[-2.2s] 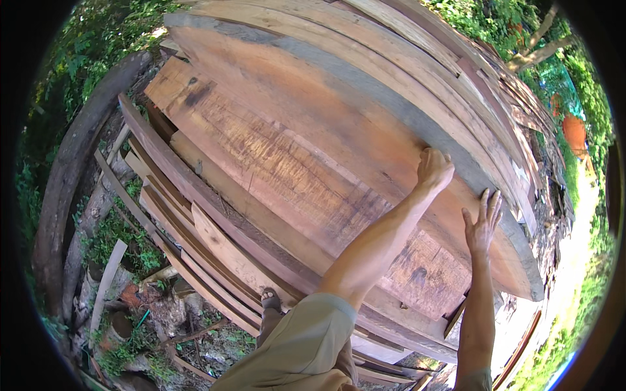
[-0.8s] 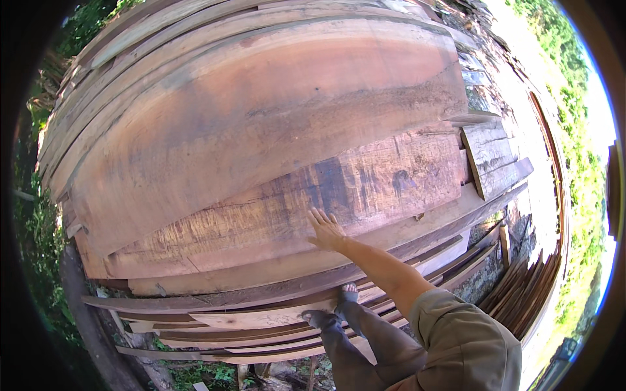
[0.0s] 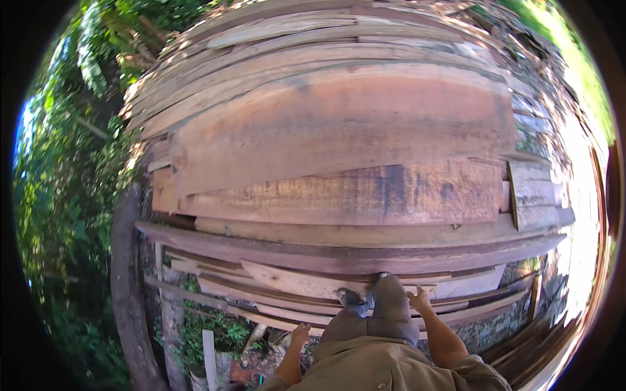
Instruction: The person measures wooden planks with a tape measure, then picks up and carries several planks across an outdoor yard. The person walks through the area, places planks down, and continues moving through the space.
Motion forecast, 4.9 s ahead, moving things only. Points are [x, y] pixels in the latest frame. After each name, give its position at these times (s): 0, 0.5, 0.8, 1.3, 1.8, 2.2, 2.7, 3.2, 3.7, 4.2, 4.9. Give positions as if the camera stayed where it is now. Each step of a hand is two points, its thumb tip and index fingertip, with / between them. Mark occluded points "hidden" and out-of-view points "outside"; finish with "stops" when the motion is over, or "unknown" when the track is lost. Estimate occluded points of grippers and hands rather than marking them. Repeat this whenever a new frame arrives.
yellow and black tape measure: hidden hidden hidden outside outside outside outside outside outside [544, 372] [577, 310]
left hand: [310, 327]/[308, 325] [318, 328]/[321, 332] [323, 340]/[322, 340] [314, 303]/[311, 303] [432, 285]/[428, 280] [443, 289]/[437, 289] [509, 297]/[504, 293] [493, 329]/[489, 326] [513, 342]/[509, 339] [553, 327]/[549, 327] [585, 300]/[583, 305]
right hand: [407, 294]/[419, 287] [409, 279]/[420, 269] [418, 291]/[430, 282] [432, 321]/[435, 319] outside outside outside outside outside unknown

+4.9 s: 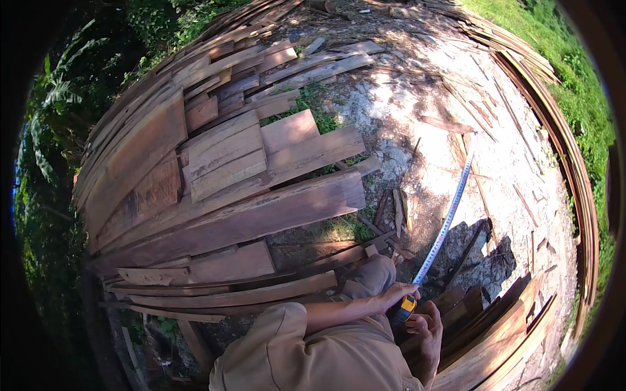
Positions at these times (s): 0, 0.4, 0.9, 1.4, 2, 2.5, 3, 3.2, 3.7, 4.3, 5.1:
yellow and black tape measure: [403, 309] [445, 240] [459, 158] [439, 89] [383, 44] [336, 31] [305, 28] [291, 27] [230, 13] [166, 65] [152, 97]
left hand: [417, 285]/[417, 298] [454, 207]/[455, 223] [456, 126]/[462, 134] [433, 67]/[434, 79] [375, 31]/[378, 34] [326, 20]/[330, 26] [305, 36]/[311, 44] [303, 55]/[308, 63] [290, 87]/[292, 92] [336, 86]/[338, 87] [310, 74]/[311, 74]
right hand: [419, 319]/[430, 304] [478, 237]/[482, 233] [470, 113]/[462, 121] [428, 59]/[426, 66] [371, 30]/[370, 36] [324, 26]/[325, 32] [293, 27]/[295, 30] [279, 29]/[282, 32] [220, 23]/[221, 19] [162, 78]/[159, 75] [145, 108]/[141, 106]

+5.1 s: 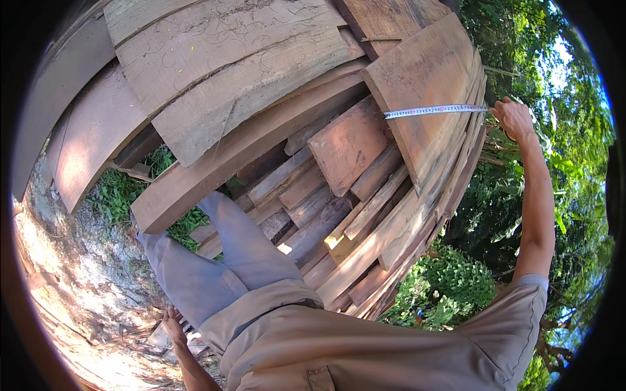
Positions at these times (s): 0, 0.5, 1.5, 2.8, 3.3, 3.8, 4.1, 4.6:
yellow and black tape measure: [507, 122] [506, 116] [220, 370] [174, 339] [236, 335] [370, 276] [394, 251] [389, 250]
left hand: [169, 306]/[174, 305] [173, 309]/[179, 308] [202, 345]/[197, 301] [185, 354]/[168, 310] [235, 336]/[225, 316] [229, 258]/[210, 242] [217, 266]/[189, 261] [324, 153]/[277, 146]
right hand: [493, 109]/[503, 112] [492, 102]/[503, 105] [239, 341]/[212, 315] [263, 346]/[268, 329] [234, 353]/[242, 318] [368, 271]/[367, 270] [386, 247]/[397, 253] [380, 247]/[388, 256]

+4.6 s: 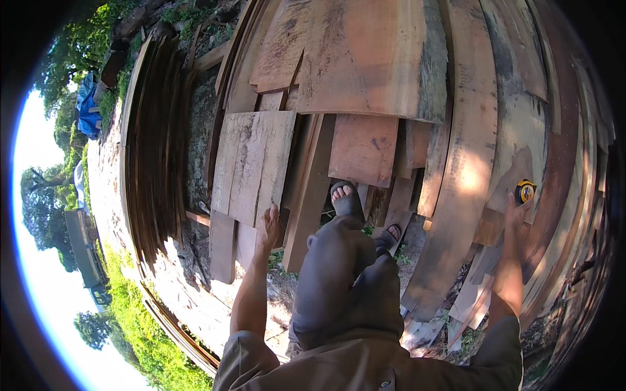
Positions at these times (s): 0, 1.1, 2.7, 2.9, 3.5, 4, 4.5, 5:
wide reddish live-edge wooden slab: [370, 39] [364, 20] [377, 145] [382, 173] [312, 307] [293, 339] [296, 368] [287, 385]
left hand: [275, 206]/[276, 212] [300, 93]/[303, 99] [324, 243]/[334, 251] [331, 276]/[343, 283] [297, 326]/[306, 323] [288, 348]/[291, 341] [286, 359]/[294, 353] [281, 373]/[286, 368]
right hand: [512, 194]/[534, 197] [447, 94]/[447, 110] [528, 260]/[521, 254] [524, 287]/[518, 283] [424, 363]/[431, 353] [379, 386]/[383, 378] outside/[379, 385] outside

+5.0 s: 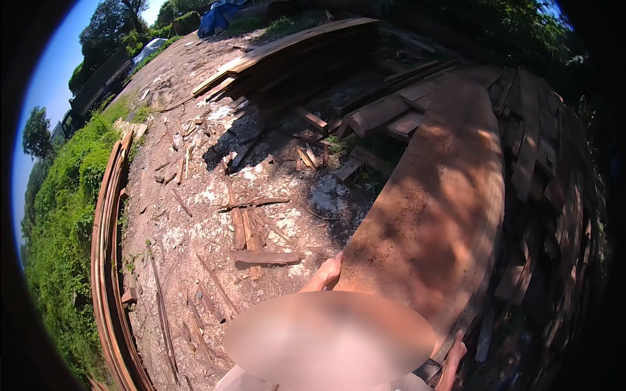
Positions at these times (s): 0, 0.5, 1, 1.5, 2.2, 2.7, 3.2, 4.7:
wide reddish live-edge wooden slab: [445, 191] [400, 220] [348, 323] [315, 337] [359, 374] [353, 373] [410, 385] [451, 198]
left hand: [341, 254]/[337, 263] [267, 259]/[272, 267] unknown
right hand: [460, 331]/[452, 341] [371, 364]/[366, 370] outside outside outside outside outside outside

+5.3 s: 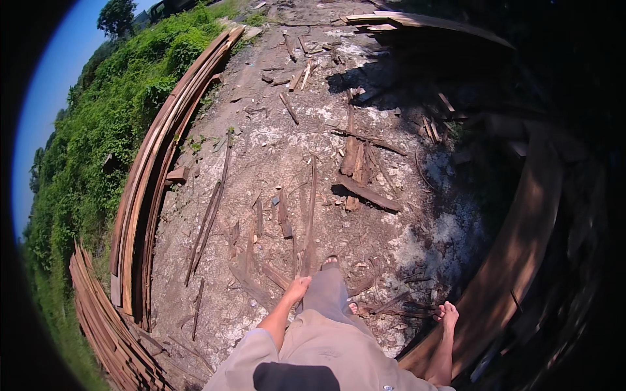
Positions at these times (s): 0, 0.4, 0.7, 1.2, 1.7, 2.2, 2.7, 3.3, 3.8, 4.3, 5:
wide reddish live-edge wooden slab: [523, 239] [523, 239] [523, 239] [523, 239] [523, 239] [523, 239] [523, 239] [523, 239] [540, 197] stops
left hand: [310, 279]/[309, 287] [303, 266]/[300, 278] [330, 179]/[330, 192] [351, 174]/[345, 185] [401, 95]/[399, 103] [440, 109]/[434, 113] [488, 113]/[479, 117] [515, 111]/[509, 113] [530, 130]/[526, 130] [531, 135]/[524, 137] [530, 135]/[524, 136]
right hand: [446, 304]/[443, 305] [405, 300]/[405, 305] [445, 228]/[443, 230] [443, 223]/[440, 227] [462, 179]/[459, 182] [457, 184]/[452, 186] [509, 202]/[505, 205] [499, 207]/[493, 200] [513, 206]/[503, 203] [509, 204]/[503, 203] [514, 202]/[510, 201]

